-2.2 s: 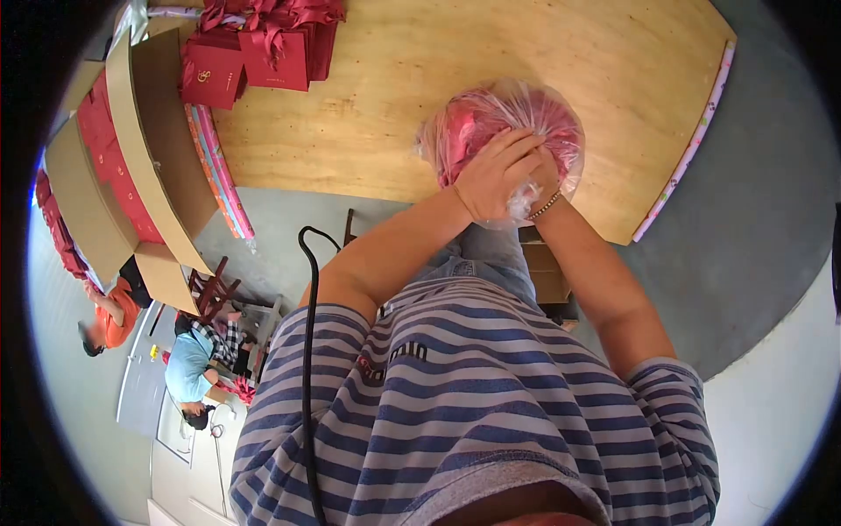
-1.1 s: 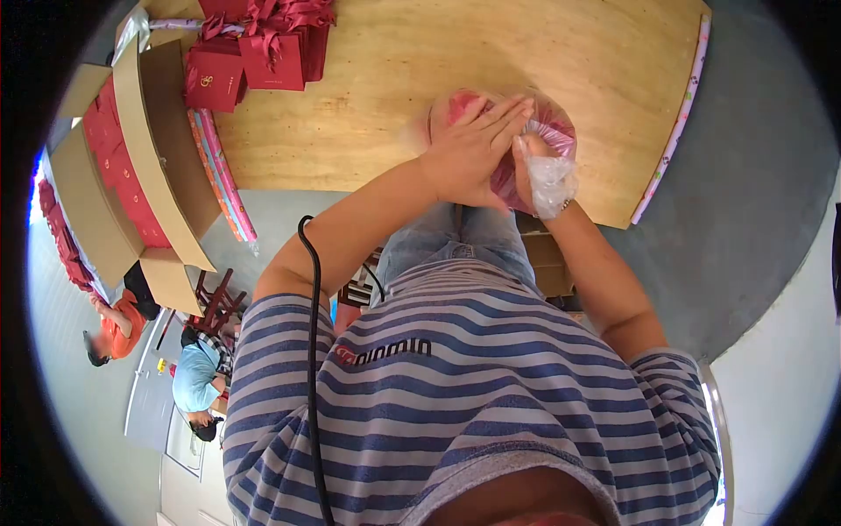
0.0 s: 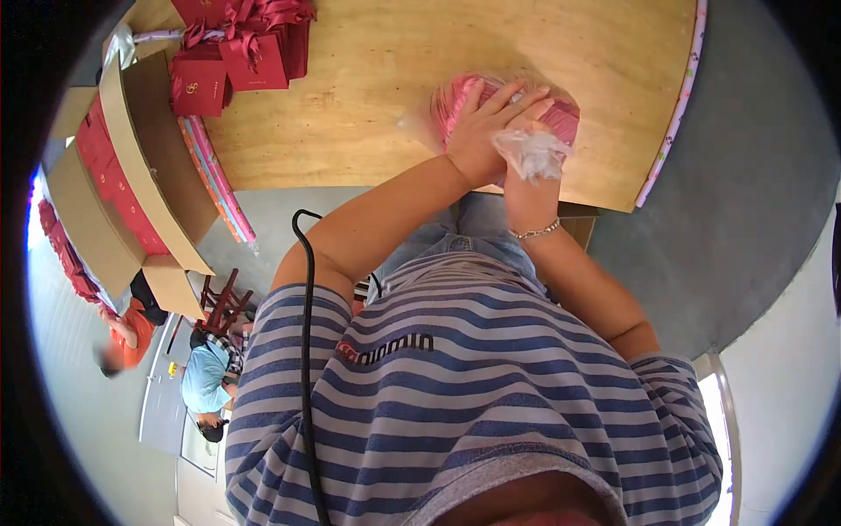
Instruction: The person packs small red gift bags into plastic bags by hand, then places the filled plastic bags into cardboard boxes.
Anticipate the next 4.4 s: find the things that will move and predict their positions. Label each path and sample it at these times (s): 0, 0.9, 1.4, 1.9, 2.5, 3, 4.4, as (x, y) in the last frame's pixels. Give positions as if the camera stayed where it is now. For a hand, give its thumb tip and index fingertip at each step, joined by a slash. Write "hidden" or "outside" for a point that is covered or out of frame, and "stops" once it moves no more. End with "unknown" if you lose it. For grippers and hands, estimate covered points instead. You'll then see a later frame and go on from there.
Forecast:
clear plastic bag filled with red gift bags: (501, 126) (516, 125) (520, 117) (529, 120) (540, 96) (459, 66) (463, 85)
left hand: (536, 151)/(550, 110) (548, 139)/(564, 119) (559, 129)/(571, 114) (560, 108)/(574, 92) (538, 11)/(533, 26) (368, 10)/(376, 13) (376, 45)/(384, 50)
right hand: (507, 142)/(514, 131) (558, 177)/(569, 155) (561, 122)/(572, 107) (583, 138)/(578, 125) (609, 160)/(607, 153) (589, 163)/(585, 157) (510, 85)/(540, 68)

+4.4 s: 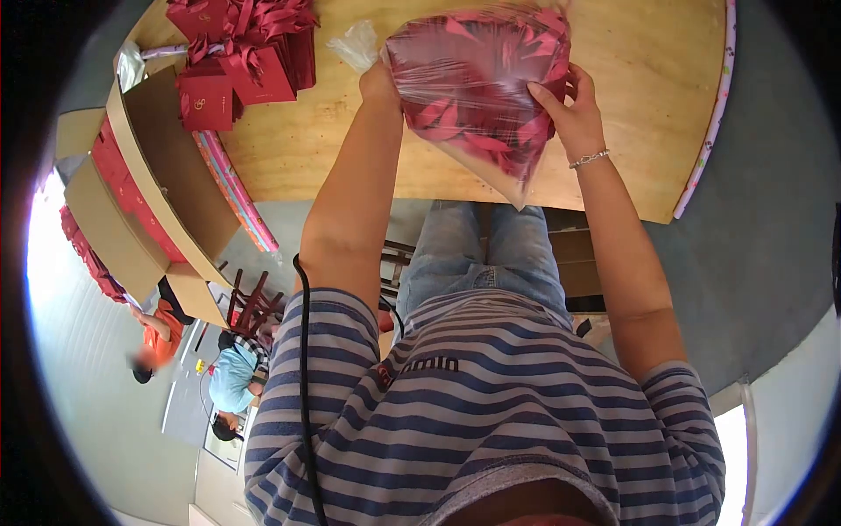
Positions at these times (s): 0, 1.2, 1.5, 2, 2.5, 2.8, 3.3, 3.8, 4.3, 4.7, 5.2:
clear plastic bag filled with red gift bags: (480, 89) (483, 88) (483, 87) (478, 88) (476, 86) (475, 88) (460, 87) (482, 94) (492, 97) (468, 98) (460, 98)
left hand: (382, 49)/(392, 54) (380, 48)/(396, 56) (378, 47)/(397, 59) (380, 47)/(399, 59) (378, 47)/(398, 61) (381, 49)/(400, 62) (394, 46)/(414, 49) (570, 112)/(573, 81) (523, 111)/(537, 98) (523, 110)/(527, 98) (527, 94)/(527, 65)
right hand: (531, 88)/(566, 67) (502, 83)/(550, 62) (496, 83)/(553, 60) (474, 83)/(549, 34) (471, 78)/(545, 31) (458, 91)/(430, 66) (429, 104)/(397, 87) (588, 164)/(554, 112) (570, 137)/(588, 129) (548, 132)/(535, 145) (541, 117)/(498, 76)

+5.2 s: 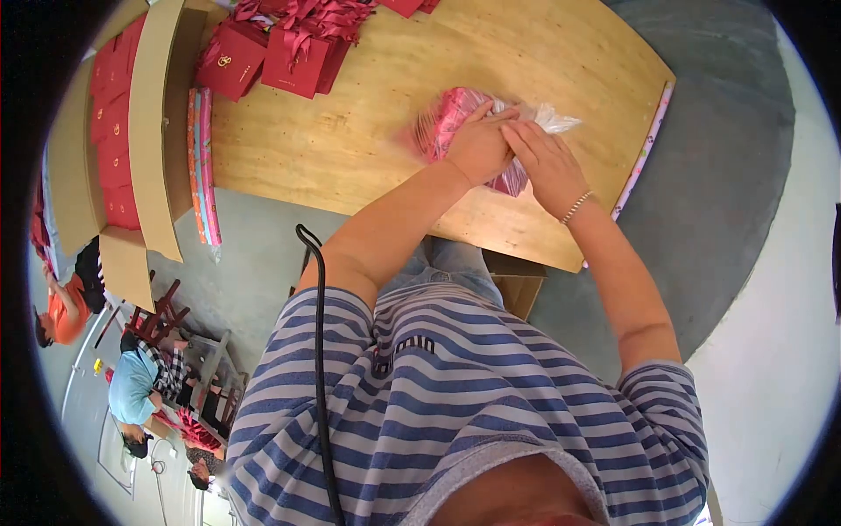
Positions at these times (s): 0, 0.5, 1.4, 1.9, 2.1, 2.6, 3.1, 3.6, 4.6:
left hand: (517, 146)/(521, 129) (511, 157)/(523, 144) (514, 172)/(513, 160) (516, 166)/(525, 156) (514, 154)/(516, 151) (522, 167)/(519, 158) (520, 161)/(518, 157) (524, 164)/(519, 161) (531, 172)/(529, 167)
right hand: (529, 160)/(515, 129) (528, 156)/(525, 171) (527, 176)/(531, 184) (538, 158)/(523, 152) (544, 163)/(525, 140) (536, 169)/(542, 172) (579, 155)/(553, 146) (554, 160)/(552, 149) (551, 184)/(524, 160)

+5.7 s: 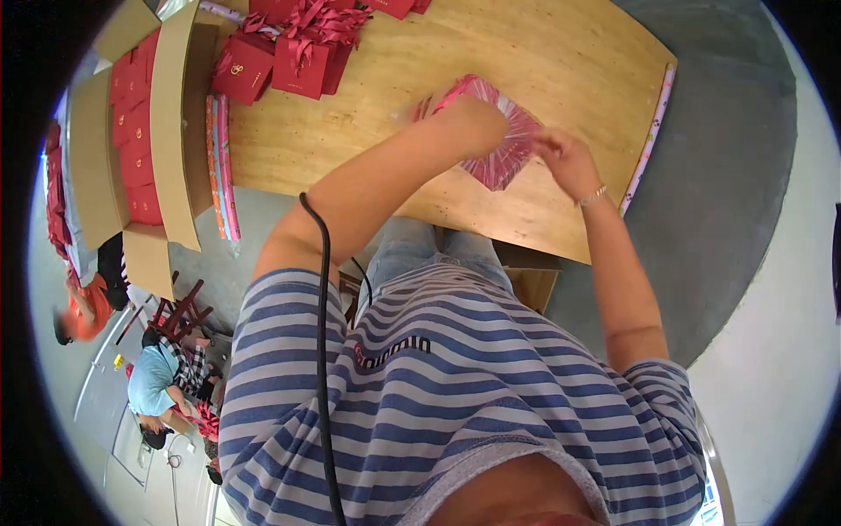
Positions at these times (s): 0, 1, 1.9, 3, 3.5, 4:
left hand: (484, 140)/(478, 138) (489, 157)/(491, 150) (496, 141)/(500, 137) (490, 132)/(493, 128) (487, 135)/(496, 126) (493, 130)/(496, 122)
right hand: (532, 147)/(526, 145) (499, 119)/(486, 114) (518, 146)/(517, 141) (499, 134)/(508, 129) (497, 135)/(507, 131) (504, 131)/(507, 129)

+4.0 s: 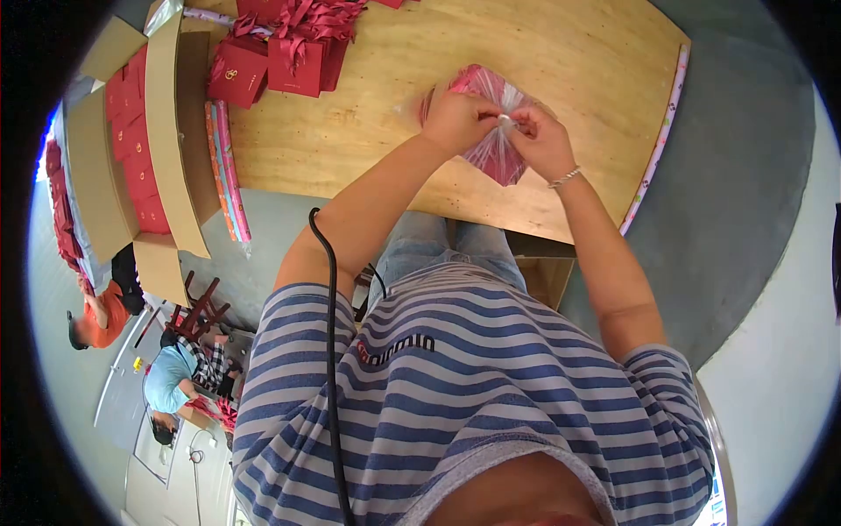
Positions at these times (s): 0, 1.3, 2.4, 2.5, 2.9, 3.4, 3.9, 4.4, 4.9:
left hand: (499, 123)/(503, 114) (500, 121)/(501, 112) (504, 126)/(509, 114) (503, 125)/(507, 114) (501, 125)/(508, 117) (497, 130)/(506, 129) (512, 137)/(507, 128) (511, 140)/(516, 126) (512, 136)/(514, 124)

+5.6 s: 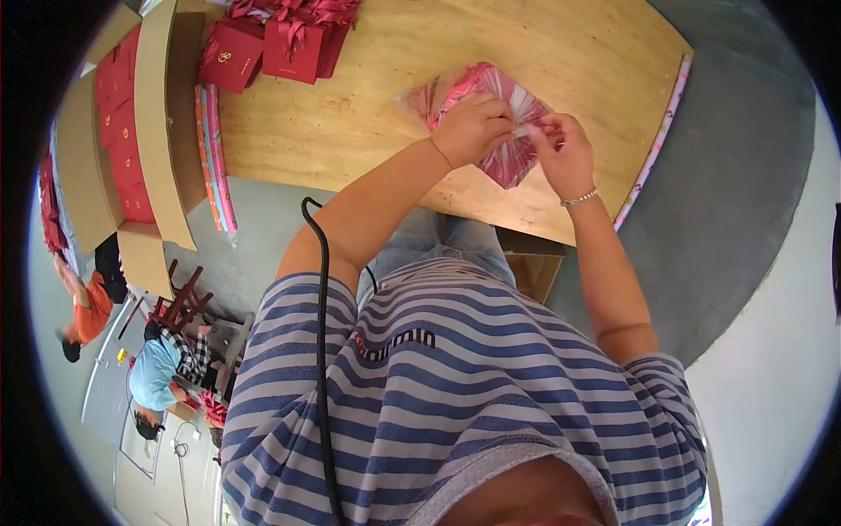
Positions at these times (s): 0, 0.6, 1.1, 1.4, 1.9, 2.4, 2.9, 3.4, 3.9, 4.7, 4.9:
clear plastic bag filled with red gift bags: (490, 122) (491, 125) (492, 124) (493, 125) (501, 125) (544, 90) (544, 34) (551, 26) (551, 24) (544, 32) (590, 46)
left hand: (511, 139)/(515, 130) (513, 145)/(517, 136) (514, 147)/(523, 136) (514, 149)/(524, 137) (449, 97)/(437, 73) (488, 40)/(478, 56) (480, 21)/(466, 19) (533, 31)/outside (530, 11)/outside (498, 4)/(493, 14) (566, 14)/(556, 13)
right hand: (539, 130)/(543, 127) (525, 148)/(529, 150) (524, 149)/(528, 150) (526, 146)/(529, 150) (566, 157)/(579, 137) (561, 138)/(572, 117) (580, 116)/(581, 111) (571, 3)/outside (599, 15)/(617, 13) (592, 65)/(570, 57) (614, 80)/(591, 70)

